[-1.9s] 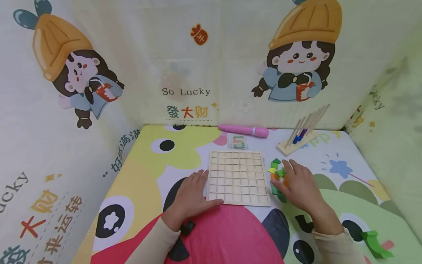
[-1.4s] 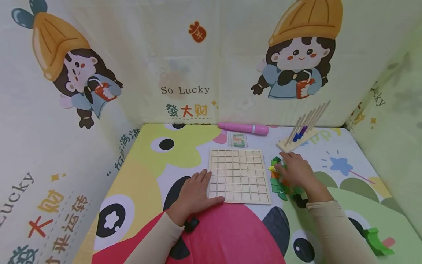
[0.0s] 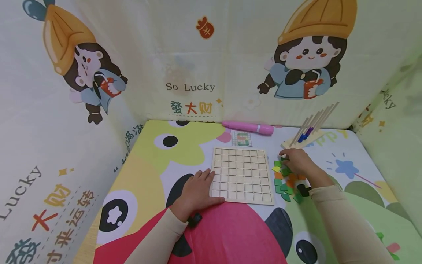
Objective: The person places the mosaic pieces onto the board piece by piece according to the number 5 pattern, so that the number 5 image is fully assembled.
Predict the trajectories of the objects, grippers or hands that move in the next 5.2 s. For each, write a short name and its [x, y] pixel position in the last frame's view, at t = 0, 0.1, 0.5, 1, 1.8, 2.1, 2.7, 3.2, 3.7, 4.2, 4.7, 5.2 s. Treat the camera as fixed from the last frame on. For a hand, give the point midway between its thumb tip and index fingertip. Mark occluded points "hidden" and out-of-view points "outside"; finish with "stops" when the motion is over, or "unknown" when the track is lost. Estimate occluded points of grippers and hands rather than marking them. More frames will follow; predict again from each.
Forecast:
dark green quarter-circle tile: [282, 158] [281, 158] [263, 157] [239, 158] [231, 159] stops
orange square tile: hidden hidden hidden [301, 176] [301, 176] [301, 176] hidden hidden [301, 175] [301, 176] [295, 171] [276, 168]
right hand: [283, 160] [280, 159] [264, 156] [241, 158] [232, 158] [232, 158] [262, 162] [294, 169] [303, 178] [304, 178] [296, 173] [278, 170]

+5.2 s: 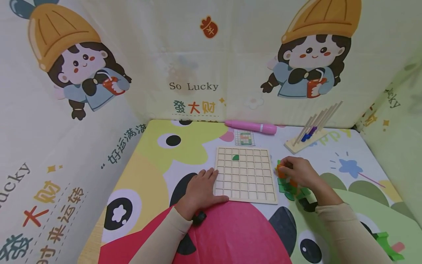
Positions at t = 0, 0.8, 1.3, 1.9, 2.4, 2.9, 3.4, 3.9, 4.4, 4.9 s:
orange square tile: [280, 167] [248, 165] [235, 164] stops
right hand: [281, 169] [248, 165] [236, 164] [235, 163] [237, 168] [256, 174] [281, 175] [298, 180] [300, 179] [295, 174]

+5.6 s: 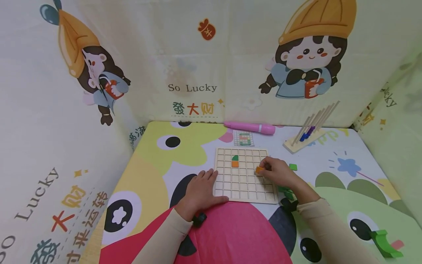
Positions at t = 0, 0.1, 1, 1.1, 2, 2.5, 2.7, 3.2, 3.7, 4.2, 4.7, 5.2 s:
orange square tile: [259, 170] [255, 169] [235, 169] stops
orange square tile: [282, 175] [282, 175] [282, 175] [282, 175] [282, 175] [281, 175] [281, 175] [281, 175] [280, 175] [280, 175] [263, 169] [245, 170]
right hand: [261, 171] [257, 171] [237, 170] [237, 171] [239, 178] [265, 179] [277, 177] [283, 178] [283, 178] [280, 176] [264, 171] [245, 171]

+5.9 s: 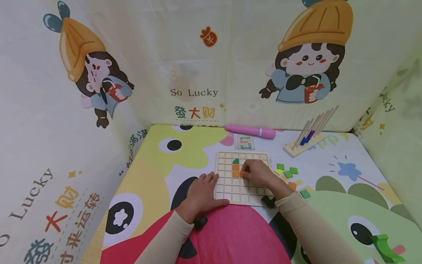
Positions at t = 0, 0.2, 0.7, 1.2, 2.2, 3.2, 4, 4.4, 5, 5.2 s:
orange square tile: [293, 186] [293, 186] [293, 186] [293, 186] [293, 185] [288, 179] [255, 176] [251, 175] stops
right hand: [243, 175] [243, 175] [250, 176] [274, 179] [295, 190] [289, 183] [256, 177] [252, 176] stops

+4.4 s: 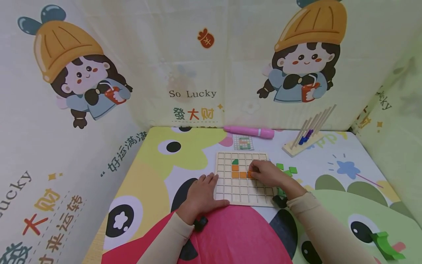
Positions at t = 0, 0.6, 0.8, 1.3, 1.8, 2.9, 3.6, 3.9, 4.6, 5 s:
light green square tile: [280, 166] [280, 166] [280, 166] [280, 166] [280, 166] [278, 167] [259, 163] [247, 161] [242, 162] [241, 162]
right hand: [251, 175] [251, 175] [250, 175] [260, 174] [280, 168] [282, 168] [261, 163] [249, 160] [243, 161] [242, 161]

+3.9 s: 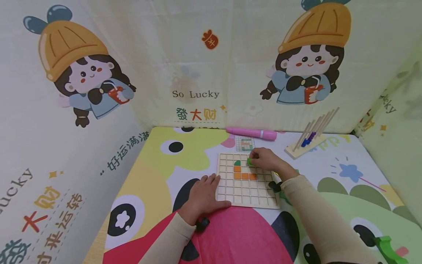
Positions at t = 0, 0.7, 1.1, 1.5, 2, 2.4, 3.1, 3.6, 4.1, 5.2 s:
light green square tile: [295, 172] [295, 172] [295, 172] [295, 172] [295, 172] [295, 171] [296, 172] [287, 168] [262, 165] [252, 164]
right hand: [251, 162] [245, 162] [245, 163] [251, 164] [282, 166] [299, 171] [300, 174] [288, 167] [265, 165] [253, 163]

